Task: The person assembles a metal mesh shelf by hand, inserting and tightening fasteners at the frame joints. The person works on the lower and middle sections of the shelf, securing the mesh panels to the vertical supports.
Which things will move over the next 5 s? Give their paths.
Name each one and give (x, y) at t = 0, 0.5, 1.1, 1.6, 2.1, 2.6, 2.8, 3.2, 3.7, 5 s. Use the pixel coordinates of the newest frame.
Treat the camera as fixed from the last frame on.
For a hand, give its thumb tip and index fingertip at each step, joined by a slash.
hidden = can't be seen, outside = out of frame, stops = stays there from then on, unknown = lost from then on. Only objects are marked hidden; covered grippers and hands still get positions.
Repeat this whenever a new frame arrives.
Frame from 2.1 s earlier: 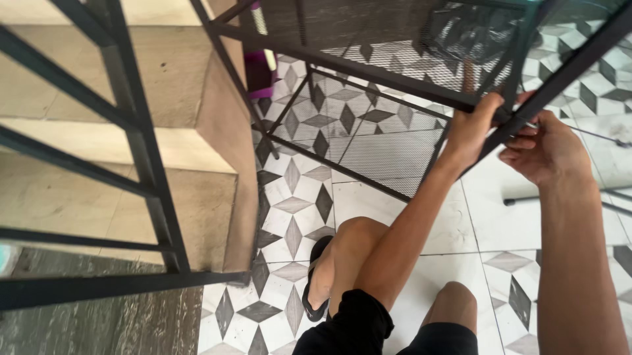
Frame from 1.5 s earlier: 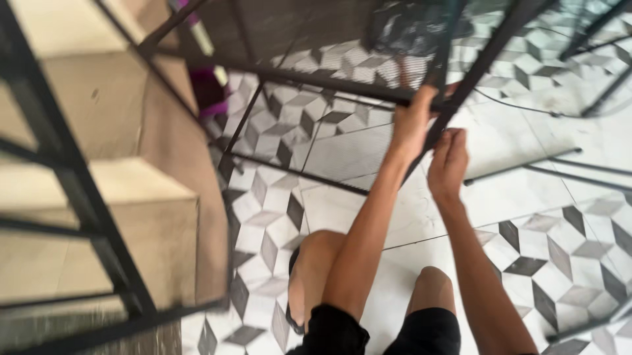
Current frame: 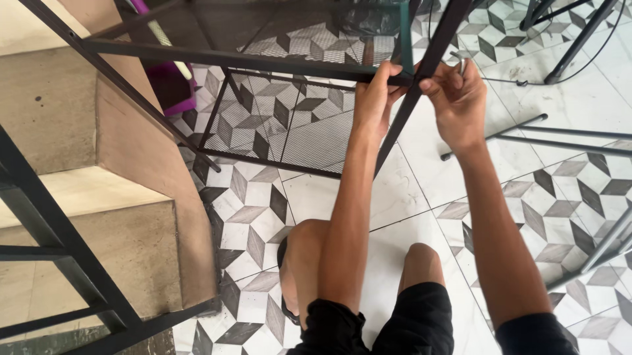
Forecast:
black metal shelf frame with bottom mesh tier: (291, 94) (291, 93) (289, 89) (277, 91) (281, 85) (280, 93) (278, 91) (274, 93) (289, 96) (302, 84)
black mesh shelf panel: (272, 25) (268, 19) (274, 20) (277, 15) (284, 4) (289, 9) (289, 11) (285, 21) (279, 66) (269, 85)
silver Allen key: (461, 67) (472, 68) (442, 29) (432, 21) (439, 17) (441, 24) (440, 23) hidden hidden hidden
left hand: (395, 66)/(402, 74) (392, 71)/(404, 72) (400, 73)/(410, 77) (401, 67)/(408, 75) (402, 70)/(406, 71) (404, 72)/(407, 73) (385, 64)/(389, 64) (346, 60)/(331, 51) (340, 64)/(321, 65) (444, 93)/(383, 78)
right hand: (422, 80)/(450, 82) (456, 79)/(451, 76) (433, 45)/(434, 50) (410, 30)/(428, 44) (414, 32)/(431, 36) (420, 34)/(432, 42) (417, 37)/(434, 44) (425, 43)/(418, 46) (415, 46)/(399, 53) outside

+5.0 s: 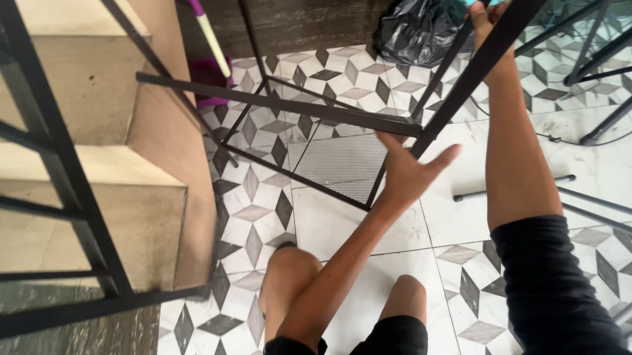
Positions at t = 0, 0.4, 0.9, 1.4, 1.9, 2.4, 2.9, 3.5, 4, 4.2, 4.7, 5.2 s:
black metal shelf frame with bottom mesh tier: (321, 108) (320, 119) (371, 127) (332, 139) (331, 144) (334, 141) (337, 138) (334, 138) stops
black mesh shelf panel: (286, 106) (313, 102) (337, 105) (302, 115) (300, 112) (317, 95) (336, 86) (341, 83) (335, 75) (336, 75) stops
silver Allen key: hidden (539, 27) (539, 88) (465, 124) (461, 123) (445, 130) hidden hidden hidden hidden hidden hidden
left hand: (449, 148)/(395, 121) (436, 153)/(402, 138) (356, 151)/(348, 128) (271, 139)/(261, 128) (337, 144)/(300, 144) (348, 136)/(347, 135) (362, 125)/(365, 127) (364, 123)/(367, 126) (363, 124)/(366, 129) (363, 123)/(367, 128) (364, 124)/(367, 130) (383, 125)/(383, 125)
right hand: (476, 7)/(485, 14) (506, 34)/(523, 33) (497, 94)/(519, 99) (420, 131)/(449, 138) (425, 131)/(445, 136) (448, 132)/(444, 143) (442, 132)/(428, 128) (439, 126)/(437, 128) (434, 129)/(434, 133) (433, 130)/(434, 134) (435, 132)/(435, 134) (437, 133)/(442, 138)

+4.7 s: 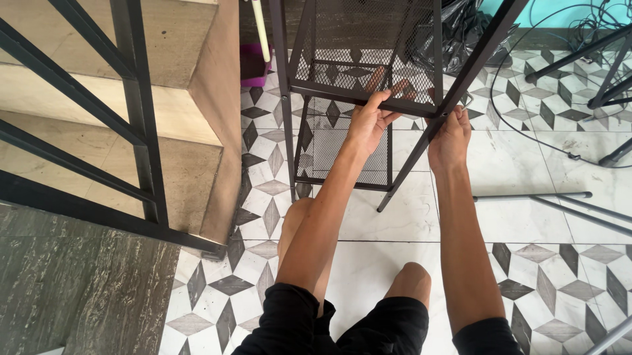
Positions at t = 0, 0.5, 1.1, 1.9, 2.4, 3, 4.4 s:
black metal shelf frame with bottom mesh tier: (354, 102) (355, 101) (359, 104) (347, 115) (366, 108) (392, 103) (371, 114)
black mesh shelf panel: (367, 47) (369, 50) (367, 55) (342, 55) (371, 32) (385, 37) (365, 60)
left hand: (387, 92)/(389, 98) (404, 95)/(404, 96) (428, 100)/(431, 102) (406, 119)/(405, 93) (418, 86)/(421, 77) (442, 95)/(418, 70) (417, 103)/(430, 102)
right hand: (451, 106)/(451, 107) (453, 107)/(458, 110) (458, 108)/(452, 104) (532, 66)/(532, 62) outside outside (580, 52)/(589, 64)

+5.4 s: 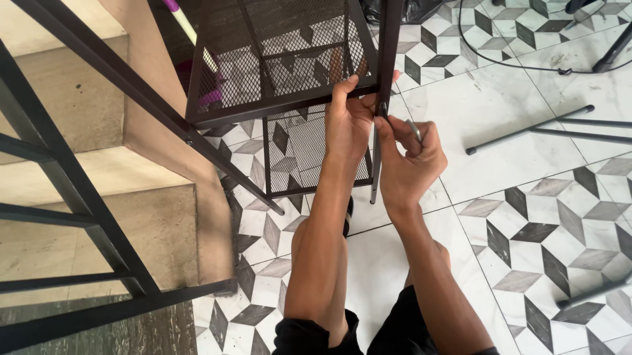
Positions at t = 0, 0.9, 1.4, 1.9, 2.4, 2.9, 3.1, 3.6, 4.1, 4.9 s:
black metal shelf frame with bottom mesh tier: (301, 108) (314, 111) (311, 108) (306, 108) (296, 105) (298, 100) (295, 99) (294, 102) (296, 102) (302, 101)
black mesh shelf panel: (278, 54) (295, 54) (285, 49) (281, 52) (275, 42) (274, 32) (274, 33) (269, 38) (275, 44) (278, 45)
silver Allen key: (415, 131) (418, 117) (419, 109) (410, 101) (415, 90) (412, 97) (412, 99) (410, 95) (419, 92) (411, 96)
left hand: (351, 79)/(383, 76) (351, 88)/(381, 96) (344, 85)/(355, 86) (346, 83)/(358, 78) (356, 90)/(365, 90) (367, 88)/(371, 88) (365, 84)/(366, 85) (361, 83)/(356, 83) (358, 86)/(360, 85) (355, 87)/(355, 79)
right hand: (380, 121)/(397, 131) (381, 113)/(398, 132) (375, 111)/(396, 120) (384, 102)/(399, 116) (375, 100)/(403, 111) (376, 101)/(390, 105) (374, 104)/(388, 101) (373, 106)/(388, 100) (374, 101)/(393, 101) (376, 102)/(397, 111)

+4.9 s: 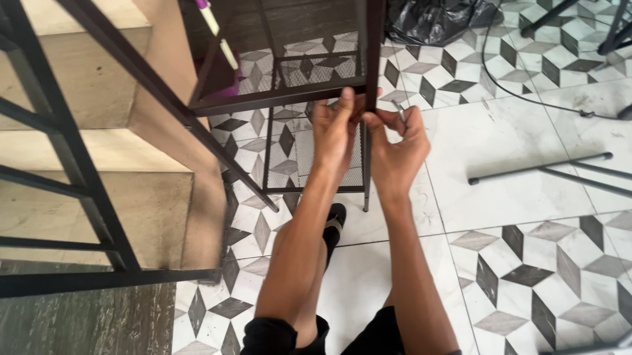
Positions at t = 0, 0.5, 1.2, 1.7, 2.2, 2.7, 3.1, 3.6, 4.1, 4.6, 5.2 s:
black metal shelf frame with bottom mesh tier: (296, 101) (290, 104) (281, 100) (281, 101) (289, 97) (301, 92) (305, 94) (313, 95) (310, 99) (317, 101) (321, 100)
black mesh shelf panel: (281, 44) (286, 47) (277, 47) (275, 50) (285, 45) (308, 45) (317, 49) (320, 50) (311, 53) (315, 56) (318, 53)
silver Allen key: (401, 111) (400, 116) (389, 106) (392, 106) (407, 103) (445, 92) (449, 88) (463, 78) (444, 92) (427, 105) (426, 101)
small dark screw: hidden hidden hidden hidden hidden hidden (414, 68) (422, 72) (422, 88) (427, 95) (431, 94)
left hand: (349, 95)/(352, 88) (367, 95)/(361, 84) (361, 87)/(352, 75) (362, 91)/(366, 90) (376, 88)/(378, 84) (389, 75)/(394, 68) (396, 75)/(409, 70) (417, 97)/(418, 76) (414, 94)/(414, 76) (422, 100)/(418, 82) (424, 100)/(418, 89)
right hand: (367, 113)/(386, 124) (368, 109)/(386, 123) (363, 102)/(380, 117) (360, 105)/(380, 123) (379, 96)/(395, 118) (406, 82)/(423, 100) (408, 83)/(431, 93) (415, 88)/(444, 100) (437, 106)/(428, 116) (426, 109)/(427, 109) (423, 108)/(430, 105)

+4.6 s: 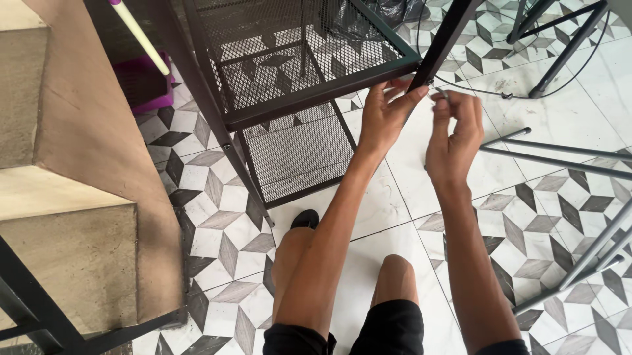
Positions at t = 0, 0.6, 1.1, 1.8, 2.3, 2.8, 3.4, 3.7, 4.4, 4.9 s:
black mesh shelf panel: (301, 49) (304, 46) (304, 47) (303, 41) (299, 40) (301, 42) (298, 39) (298, 38) (293, 38) (298, 41)
silver Allen key: (441, 93) (439, 89) (438, 89) (423, 102) (414, 108) (448, 89) (430, 97) (433, 94) (445, 87) (430, 95)
left hand: (425, 89)/(416, 70) (426, 89)/(415, 78) (426, 87)/(416, 81) (421, 90)/(404, 100) (411, 99)/(409, 81) (423, 94)/(419, 75) (421, 91)/(416, 75) (419, 91)/(417, 80) (419, 93)/(414, 76) (418, 89)/(414, 74)
right hand: (442, 97)/(441, 97) (436, 96)/(443, 92) (438, 96)/(445, 87) (421, 92)/(436, 96) (411, 114)/(412, 98) (466, 66)/(483, 63) (419, 111)/(427, 108) (405, 106)/(408, 103) (459, 68)/(474, 68) (425, 108)/(422, 107)

